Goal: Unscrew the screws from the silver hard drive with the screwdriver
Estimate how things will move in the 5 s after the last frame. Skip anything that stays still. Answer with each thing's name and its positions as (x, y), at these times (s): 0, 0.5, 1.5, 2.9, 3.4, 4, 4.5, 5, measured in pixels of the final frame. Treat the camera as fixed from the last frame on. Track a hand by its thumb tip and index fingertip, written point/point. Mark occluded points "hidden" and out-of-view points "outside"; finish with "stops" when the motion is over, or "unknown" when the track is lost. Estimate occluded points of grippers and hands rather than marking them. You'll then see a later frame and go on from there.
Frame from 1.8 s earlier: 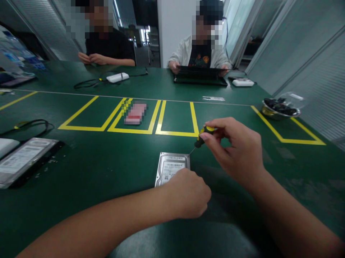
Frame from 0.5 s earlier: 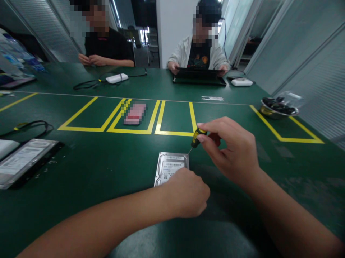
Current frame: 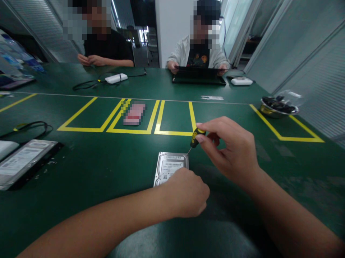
black and yellow screwdriver: (196, 138) (196, 139) (197, 140) (193, 141) (193, 141) (192, 143) stops
right hand: (199, 138)/(196, 130) (201, 137)/(198, 135) (200, 139)/(196, 135) (196, 143)/(192, 138) (196, 143)/(191, 137) (195, 146)/(188, 139) stops

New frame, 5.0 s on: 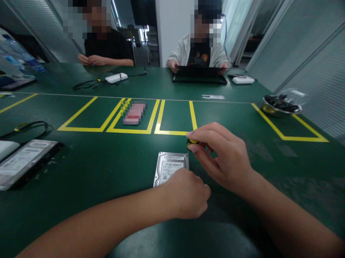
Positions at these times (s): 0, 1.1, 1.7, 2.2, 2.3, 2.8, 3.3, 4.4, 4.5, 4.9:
black and yellow screwdriver: (191, 144) (190, 144) (188, 146) (188, 146) (188, 146) (187, 147) (187, 147) (183, 153) stops
left hand: (205, 197)/(197, 196) (206, 196)/(202, 191) stops
right hand: (195, 147)/(187, 140) (193, 148)/(186, 140) (189, 151)/(183, 143) (190, 150)/(184, 142) (189, 151)/(183, 142) (190, 152)/(183, 145) (189, 152)/(182, 145) (184, 158)/(176, 149) stops

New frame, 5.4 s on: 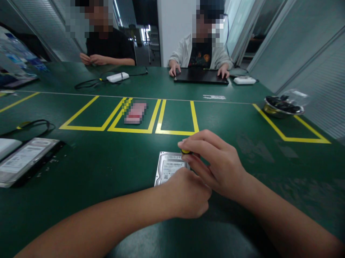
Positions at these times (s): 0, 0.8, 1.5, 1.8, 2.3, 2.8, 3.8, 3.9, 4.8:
black and yellow screwdriver: (185, 153) (185, 153) (185, 154) (184, 154) (183, 156) (182, 157) (189, 149) (191, 148) (195, 143)
left hand: (208, 196)/(204, 191) (208, 193)/(207, 187) (207, 193)/(210, 183) (208, 193)/(209, 184) (208, 194)/(208, 186) (209, 193)/(212, 184) (208, 196)/(206, 190) unknown
right hand: (186, 158)/(179, 148) (187, 158)/(178, 148) (187, 159)/(178, 151) (186, 160)/(177, 151) (185, 160)/(176, 152) (184, 162)/(175, 154) (189, 155)/(183, 147) (190, 154)/(184, 145) (198, 146)/(191, 140)

